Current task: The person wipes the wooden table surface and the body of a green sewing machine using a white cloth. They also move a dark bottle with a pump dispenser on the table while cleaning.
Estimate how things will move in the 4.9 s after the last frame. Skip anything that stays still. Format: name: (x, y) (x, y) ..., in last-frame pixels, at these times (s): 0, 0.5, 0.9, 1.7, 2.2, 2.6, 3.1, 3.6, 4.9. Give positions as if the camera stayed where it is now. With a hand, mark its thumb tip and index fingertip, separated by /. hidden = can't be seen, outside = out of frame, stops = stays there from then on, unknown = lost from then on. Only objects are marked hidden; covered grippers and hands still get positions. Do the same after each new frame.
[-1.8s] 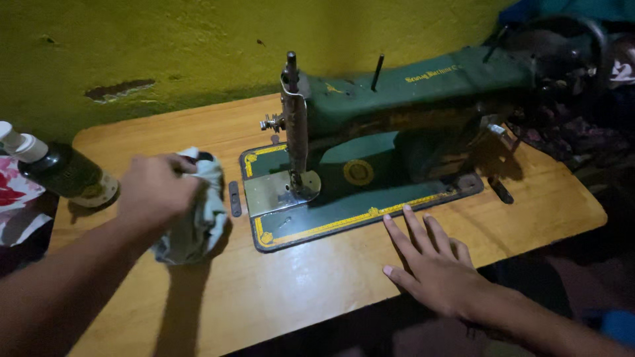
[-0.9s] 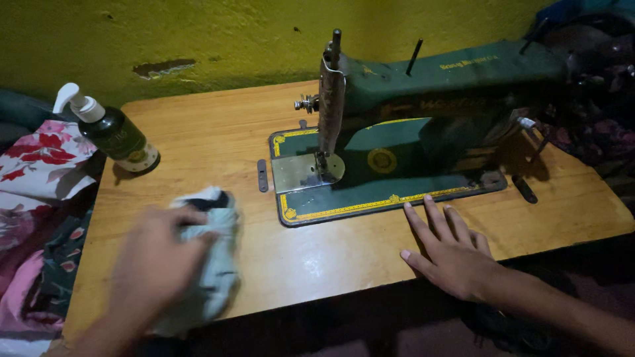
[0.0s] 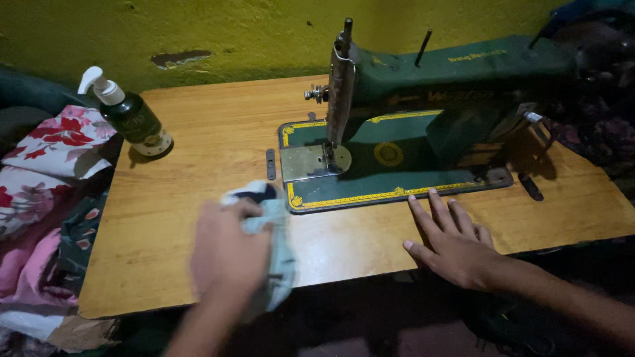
white and pale green cloth: (261, 246) (121, 284) (196, 256) (222, 248) (242, 255) (411, 228) (324, 228) (287, 248) (252, 200)
left hand: (267, 230)/(256, 219) (121, 265)/(106, 253) (204, 243)/(197, 231) (236, 246)/(227, 229) (186, 260)/(192, 242) (178, 206)/(188, 199) (210, 248)/(191, 193) (197, 284)/(190, 202) (197, 296)/(187, 205)
right hand: (406, 244)/(415, 198) (410, 241)/(416, 196) (407, 244)/(415, 198) (312, 231)/(321, 180) (254, 314)/(210, 258) (410, 246)/(401, 205) (303, 228)/(323, 187) (292, 283)/(267, 241) (237, 218)/(224, 180)

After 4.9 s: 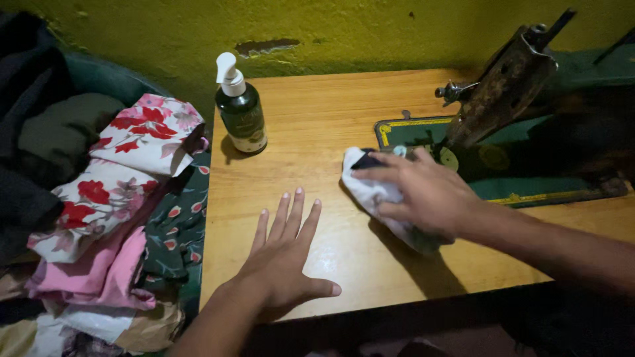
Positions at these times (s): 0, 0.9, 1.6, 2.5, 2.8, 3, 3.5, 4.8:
white and pale green cloth: (389, 198) (368, 188) (468, 252) (445, 238) (421, 233) (387, 172) (317, 204) (235, 146)
dark pump bottle: (240, 111) (240, 111) (240, 111) (240, 111) (240, 111) (240, 111) (240, 111) (120, 99)
left hand: (337, 296)/(313, 200) (335, 288)/(315, 197) (337, 284)/(316, 194) (349, 292)/(327, 201) (338, 291)/(314, 213) (318, 274)/(306, 221) (252, 139)/(180, 89) (151, 91)/(106, 67)
right hand: (376, 217)/(352, 176) (373, 219)/(348, 185) (424, 230)/(398, 214) (406, 233)/(385, 221) (386, 200)/(363, 200) (369, 149)/(369, 142) (290, 188)/(276, 168) (217, 159)/(204, 137)

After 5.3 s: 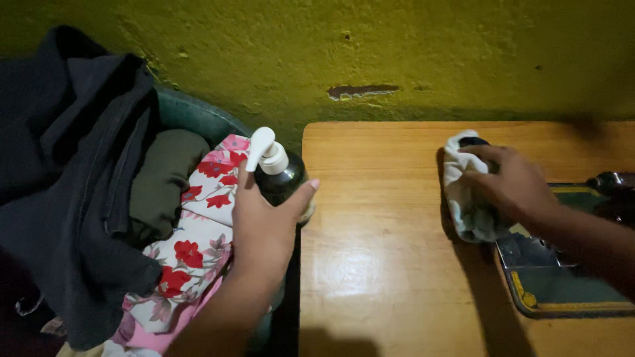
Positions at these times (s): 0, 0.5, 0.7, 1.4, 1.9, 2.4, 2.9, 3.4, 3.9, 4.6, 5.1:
white and pale green cloth: (471, 188) (374, 248) (356, 303) (503, 287) (518, 316) outside (442, 286) (390, 282) (452, 306) (471, 306) (478, 310)
dark pump bottle: (281, 181) (283, 202) (257, 218) (334, 220) (346, 171) (315, 177) (278, 194) (262, 212) (318, 214) (340, 191) (343, 174)
left hand: (315, 184)/(273, 153) (319, 212)/(273, 180) (294, 224)/(262, 198) (373, 238)/(338, 200) (382, 189)/(353, 154) (354, 193)/(321, 160) (309, 211)/(278, 173) (291, 230)/(260, 187) (344, 232)/(304, 203) (368, 219)/(320, 169) (382, 282)/(338, 251)
right hand: (460, 175)/(461, 150) (354, 251)/(353, 210) (367, 340)/(336, 298) (480, 278)/(476, 241) (509, 324)/(487, 276) outside (418, 297)/(410, 253) (373, 299)/(361, 251) (430, 308)/(429, 257) (477, 341)/(441, 301) outside/(461, 323)

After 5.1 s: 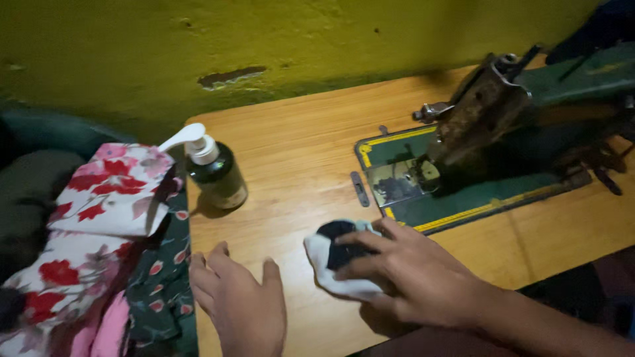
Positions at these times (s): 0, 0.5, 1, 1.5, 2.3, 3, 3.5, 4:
white and pale green cloth: (347, 260) (481, 224) (522, 227) outside outside outside outside outside
left hand: (270, 260)/(218, 242) (383, 220)/(346, 179) (411, 244)/(350, 174) (575, 66)/(510, 25) (580, 44)/(521, 28) (577, 67)/(511, 42) (566, 72)/(506, 42) (549, 86)/(504, 38)
right hand: (363, 304)/(334, 277) (489, 243)/(462, 211) (522, 239)/(495, 204) outside outside/(632, 46) outside outside outside

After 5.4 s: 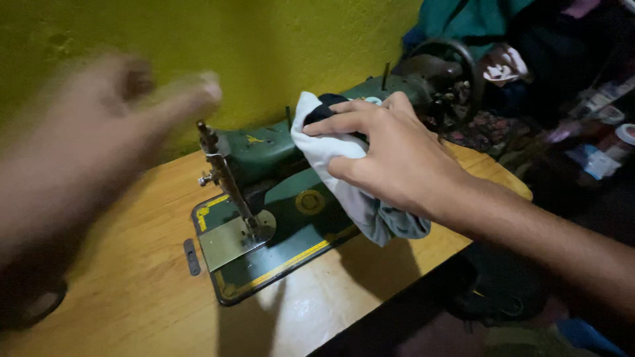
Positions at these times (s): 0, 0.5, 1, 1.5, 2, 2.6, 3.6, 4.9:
white and pale green cloth: (352, 171) (357, 169) (355, 167) (358, 172) (406, 150) (397, 153) (366, 182) (277, 226)
left hand: (202, 135)/(110, 87) (146, 17)/outside outside outside (233, 130)/(176, 122) (259, 185)/(210, 152) (259, 192)/(215, 145) (257, 199)/(217, 148)
right hand: (337, 169)/(314, 128) (341, 171)/(317, 130) (343, 171)/(318, 130) (340, 177)/(320, 136) (393, 127)/(387, 85) (391, 139)/(386, 94) (358, 181)/(340, 134) (298, 237)/(267, 186)

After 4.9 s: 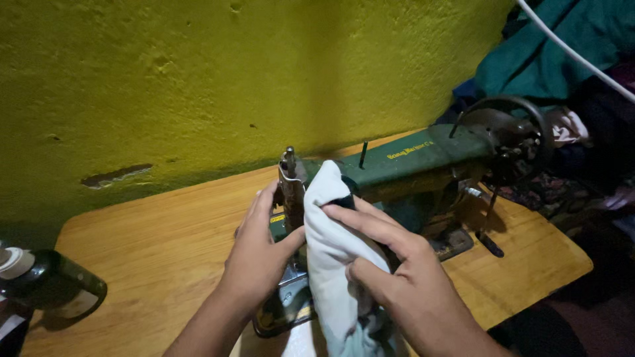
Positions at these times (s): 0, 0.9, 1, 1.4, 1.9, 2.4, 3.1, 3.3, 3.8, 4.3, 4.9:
white and pale green cloth: (339, 258) (420, 234) (442, 224) (350, 261) (361, 264) (377, 246) (392, 270) (350, 292) (317, 305) (243, 282) (250, 299)
left hand: (311, 229)/(278, 177) (312, 229)/(280, 178) (314, 229)/(281, 179) (316, 228)/(285, 177) (323, 226)/(287, 176) (320, 229)/(285, 175) (313, 250)/(268, 177) (263, 235)/(232, 216) (224, 298)/(283, 279) (261, 276)/(208, 230) (271, 309)/(236, 257)
right hand: (358, 271)/(333, 219) (434, 226)/(435, 181) (466, 208)/(471, 169) (388, 232)/(367, 218) (397, 238)/(373, 227) (420, 221)/(404, 224) (411, 229)/(394, 222) (367, 270)/(324, 247) (337, 281)/(312, 270) (385, 249)/(363, 214) (414, 196)/(391, 168)

